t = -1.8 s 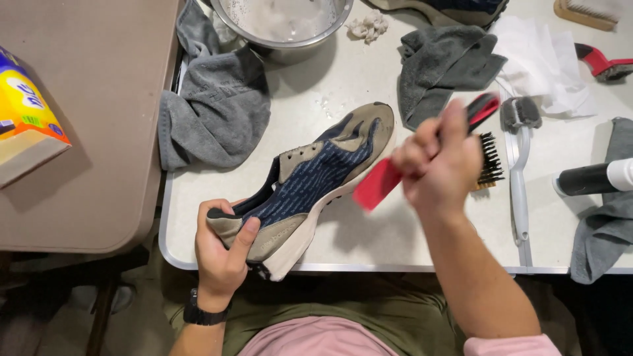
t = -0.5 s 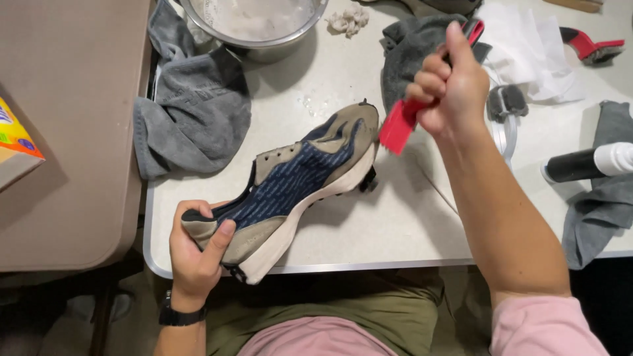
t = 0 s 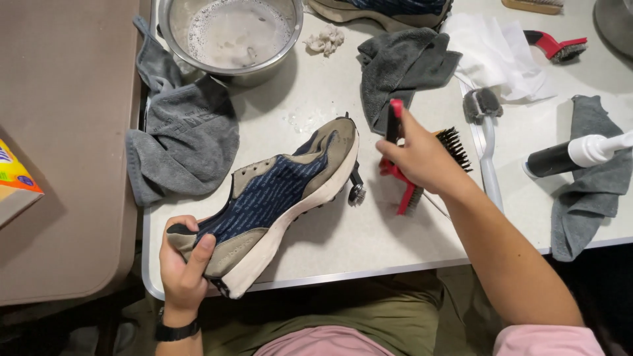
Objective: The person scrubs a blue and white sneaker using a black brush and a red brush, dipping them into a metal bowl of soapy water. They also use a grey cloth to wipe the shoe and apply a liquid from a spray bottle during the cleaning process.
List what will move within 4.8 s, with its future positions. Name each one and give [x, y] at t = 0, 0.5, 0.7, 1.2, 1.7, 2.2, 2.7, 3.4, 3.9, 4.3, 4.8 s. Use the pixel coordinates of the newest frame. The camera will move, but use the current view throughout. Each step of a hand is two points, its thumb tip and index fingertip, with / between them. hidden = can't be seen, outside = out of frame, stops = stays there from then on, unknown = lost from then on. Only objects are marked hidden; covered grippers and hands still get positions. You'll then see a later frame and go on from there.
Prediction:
blue and grey sneaker without laces: [269, 205] [269, 207] [270, 209] [267, 207] [269, 198] [271, 202] [270, 213] stops
red brush with long black and red handle: [400, 160] [398, 149] [420, 126] [388, 135] [377, 146] [412, 125] [384, 134] [388, 140] [389, 126] [390, 135] [395, 137]
left hand: [206, 237]/[196, 232] [206, 238]/[197, 233] [202, 236]/[194, 229] [204, 235]/[193, 231] [233, 220]/[245, 174] [317, 166]/[315, 136] [323, 179]/[320, 144] [325, 182]/[322, 147] [324, 178]/[322, 144] [319, 172]/[324, 143] [317, 172]/[322, 143]
right hand: [381, 142]/[392, 102] [386, 132]/[384, 124] [438, 77]/[429, 76] [395, 78]/[389, 93] [388, 107]/[380, 102] [443, 71]/[424, 73] [394, 71]/[381, 76] [401, 78]/[392, 85] [409, 65]/[398, 75] [412, 75]/[398, 80] [420, 77]/[404, 81]

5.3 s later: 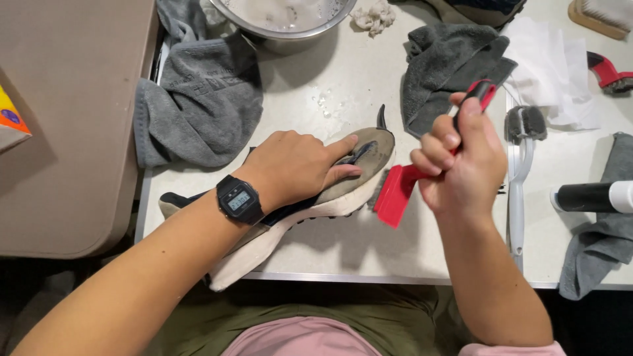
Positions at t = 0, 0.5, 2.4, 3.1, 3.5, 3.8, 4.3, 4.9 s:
blue and grey sneaker without laces: [290, 211] [290, 212] [313, 209] [330, 212] [317, 212] [314, 211] [307, 214] [306, 212]
red brush with long black and red handle: [432, 160] [428, 170] outside outside outside outside [457, 176] [459, 173]
left hand: [355, 174]/[353, 139] [359, 175]/[353, 139] [368, 166]/[348, 154] [380, 173]/[361, 166] [374, 172]/[355, 163] [373, 174]/[359, 156] [374, 176]/[361, 148] [373, 174]/[357, 154]
right hand: [478, 94]/[459, 98] [474, 120]/[460, 118] outside outside outside outside [549, 115]/[521, 120] [525, 130]/[507, 141]

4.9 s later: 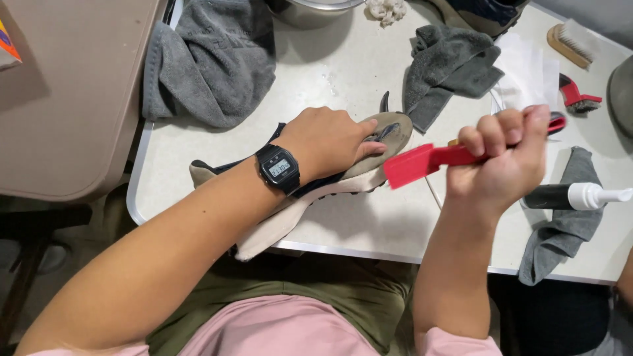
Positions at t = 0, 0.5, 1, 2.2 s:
blue and grey sneaker without laces: [312, 186] [307, 185] [307, 169] [319, 172]
red brush with long black and red handle: [467, 153] [413, 179] [409, 186] [461, 145]
left hand: [383, 152]/[365, 135] [383, 138]/[368, 125] [363, 108]/[351, 106] [367, 151]/[349, 119]
right hand: [529, 117]/[513, 126] [482, 150]/[466, 155] [490, 167]/[466, 184] [536, 100]/[510, 126]

